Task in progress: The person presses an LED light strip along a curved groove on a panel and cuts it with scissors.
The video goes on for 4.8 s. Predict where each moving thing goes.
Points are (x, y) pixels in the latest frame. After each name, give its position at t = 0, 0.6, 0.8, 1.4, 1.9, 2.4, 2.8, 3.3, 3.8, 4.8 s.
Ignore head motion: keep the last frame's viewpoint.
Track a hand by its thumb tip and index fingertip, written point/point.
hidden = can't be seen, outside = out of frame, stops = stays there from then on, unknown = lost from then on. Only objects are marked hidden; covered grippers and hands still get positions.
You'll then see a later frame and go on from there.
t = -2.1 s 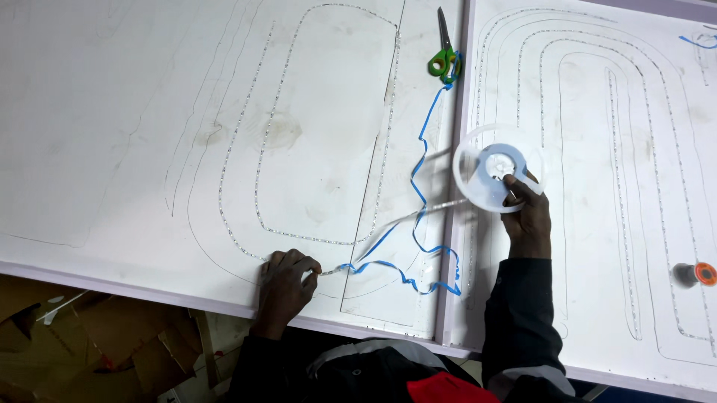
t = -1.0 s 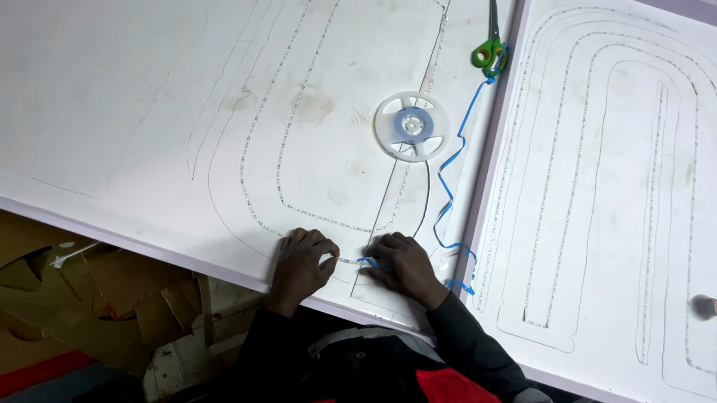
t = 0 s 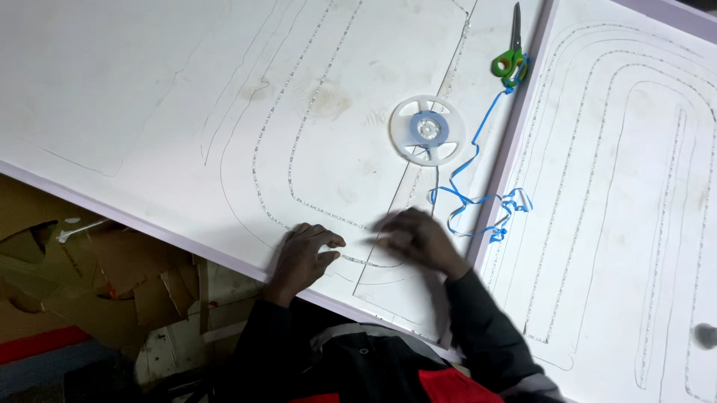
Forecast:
white LED light strip: (356, 260) (342, 255) (337, 250) (330, 245) (337, 248) (352, 254) (357, 255) (366, 256) (372, 258) (390, 255)
left hand: (337, 256)/(341, 249) (326, 248)/(326, 242) (319, 243)/(318, 236) (291, 228)/(287, 225) (304, 232)/(292, 229) (332, 245)/(316, 245) (343, 250)/(330, 252) (356, 254)/(338, 254) (360, 257)/(341, 256) (367, 259)/(373, 260)
right hand: (389, 232)/(386, 219) (358, 265)/(364, 262) (358, 264)/(359, 264) (366, 262)/(367, 259) (371, 262)/(375, 262) (371, 260)/(377, 266) (374, 263)/(378, 266) (384, 264)/(383, 264) (389, 263)/(391, 264) (407, 250)/(417, 251)

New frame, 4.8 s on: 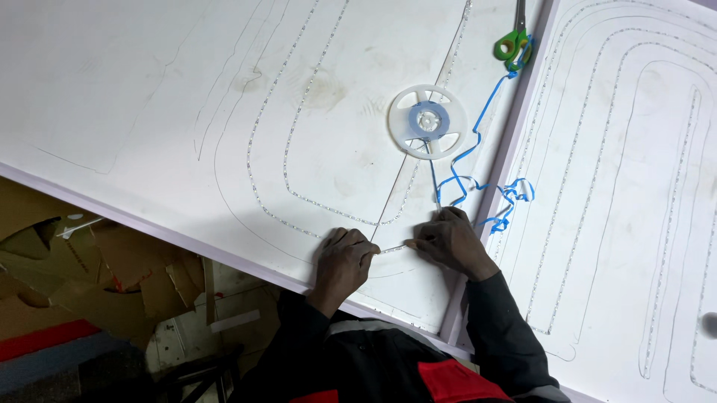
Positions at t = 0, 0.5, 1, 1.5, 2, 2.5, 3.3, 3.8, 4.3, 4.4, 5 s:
white LED light strip: (392, 249) (396, 250) (402, 248) (403, 244) (411, 245) (411, 238) (415, 241) (419, 241) (423, 229) (424, 227) (426, 220)
left hand: (369, 253)/(375, 254) (371, 253)/(377, 255) (371, 255)/(377, 258) (372, 271)/(386, 261) (377, 272)/(391, 259) (387, 282)/(396, 253) (388, 277)/(393, 249) (394, 276)/(404, 248) (405, 272)/(414, 241) stops
right hand: (410, 244)/(420, 244) (418, 246)/(427, 248) (426, 246)/(431, 244) (424, 233)/(435, 233) (430, 243)/(439, 241) (429, 233)/(436, 228) (437, 236)/(444, 237) (437, 236)/(441, 234) (440, 214)/(444, 212) (442, 211)/(446, 208) (442, 201)/(443, 199)

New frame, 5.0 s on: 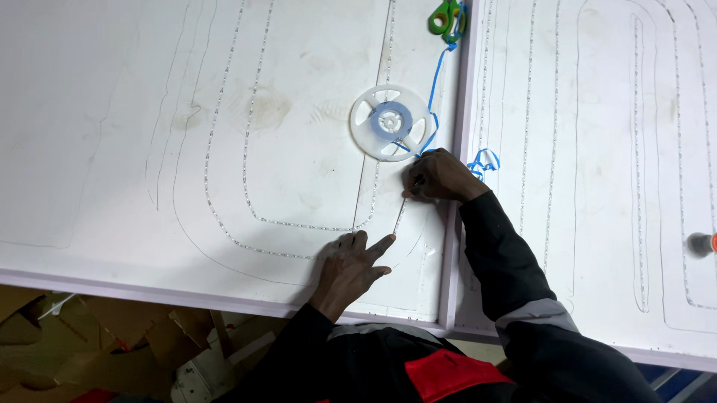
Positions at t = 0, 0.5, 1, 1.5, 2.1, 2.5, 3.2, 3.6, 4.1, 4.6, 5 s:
white plastic LED strip reel: (390, 122) (390, 122) (390, 122) (390, 122) (390, 122) (382, 112) (393, 66) (413, 68) (405, 73) stops
green-handled scissors: (447, 17) (447, 17) (447, 17) (447, 17) (447, 17) (447, 17) (447, 17) (447, 17) (453, 14) outside outside
white LED light strip: (400, 216) (401, 214) (405, 203) (407, 196) (409, 184) (411, 171) (416, 133) stops
left hand: (388, 271)/(393, 238) (397, 267)/(400, 235) (403, 264)/(403, 228) (405, 257)/(403, 225) (411, 211)/(407, 183) (388, 149)/(393, 132) (420, 76)/(423, 56) (433, 58)/(440, 45) (437, 21)/outside (333, 3)/outside (413, 55)/(420, 21)
right hand: (412, 193)/(412, 191) (413, 189)/(410, 185) (412, 182)/(412, 177) (408, 182)/(411, 174) (419, 169)/(416, 161) (400, 195)/(397, 184) (389, 187)/(404, 164) (391, 184)/(406, 163) stops

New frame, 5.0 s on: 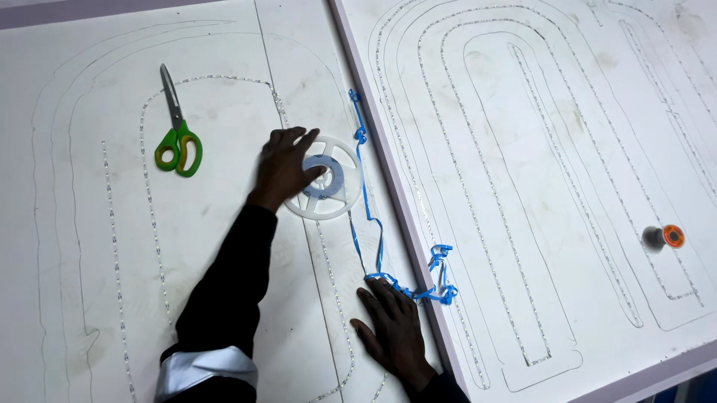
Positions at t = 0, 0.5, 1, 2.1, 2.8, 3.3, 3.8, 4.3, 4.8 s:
white plastic LED strip reel: (319, 178) (308, 170) (293, 154) (289, 119) (302, 88) (293, 40) (283, 58) stops
white LED light strip: (358, 252) (357, 250) (349, 244) (353, 235) (357, 217) (350, 212) (342, 207) (351, 222) (359, 238)
left hand: (322, 163)/(314, 127) (316, 161)/(331, 125) (297, 145)/(313, 119) (280, 141)/(320, 109) (330, 118)/(315, 89) (300, 59)/(289, 40) (303, 112)/(295, 112) (357, 253)/(351, 245) (368, 258)/(360, 250)

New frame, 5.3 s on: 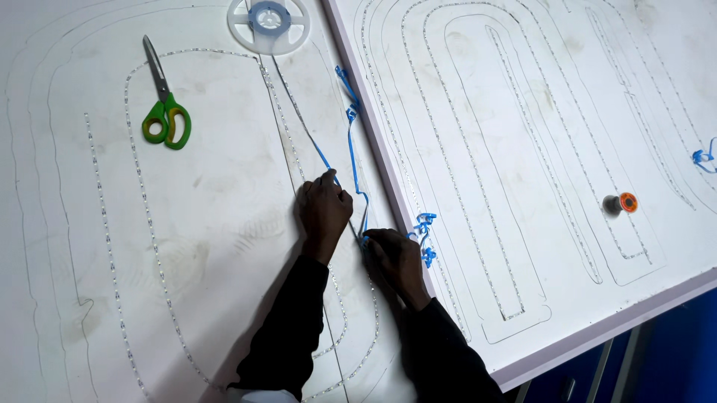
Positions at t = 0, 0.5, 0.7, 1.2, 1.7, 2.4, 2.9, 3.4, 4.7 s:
white LED light strip: (337, 184) (347, 187) (339, 182) (334, 164) (334, 163) (332, 169) (334, 171) (334, 177) (329, 171)
blue adhesive backing ribbon: (365, 224) (364, 221) (364, 221) (359, 222) (365, 225) (360, 214) (385, 160) (391, 158) (383, 146)
left hand: (344, 192)/(336, 173) (355, 171)/(337, 150) (330, 135)/(329, 128) (307, 83)/(311, 76) (302, 75)/(308, 70) (303, 78)/(305, 70) stops
right hand: (368, 239)/(363, 234) (364, 237)/(360, 235) (366, 237)/(362, 234) (362, 240)/(358, 237) (365, 241)/(361, 238) (369, 170)/(368, 168) (355, 23)/(357, 21) (383, 32)/(392, 6) (316, 259)/(337, 217)

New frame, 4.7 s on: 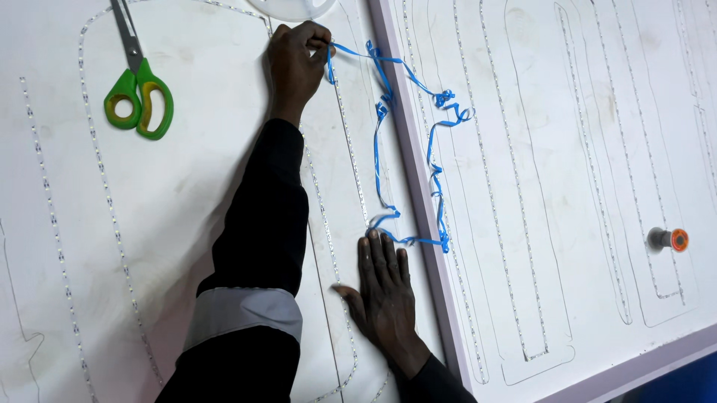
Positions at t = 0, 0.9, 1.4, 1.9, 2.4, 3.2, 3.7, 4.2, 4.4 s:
white LED light strip: (356, 179) (356, 173) (362, 198) (368, 214) (370, 233) (358, 181) (353, 147) (360, 143) (358, 142)
left hand: (330, 51)/(331, 39) (321, 50)/(331, 38) (323, 53)/(333, 42) (320, 53)/(332, 43) (319, 48)/(315, 50) (320, 48)/(329, 34) (325, 44)/(335, 32) (338, 21)/(336, 10) (334, 23)/(334, 17)
right hand: (335, 288)/(363, 240) (333, 163)/(351, 118) (366, 306)/(382, 273) (380, 331)/(386, 305) (387, 382)/(389, 357) (342, 295)/(370, 249) (335, 227)/(362, 188) (341, 224)/(364, 189) (344, 223)/(367, 189)

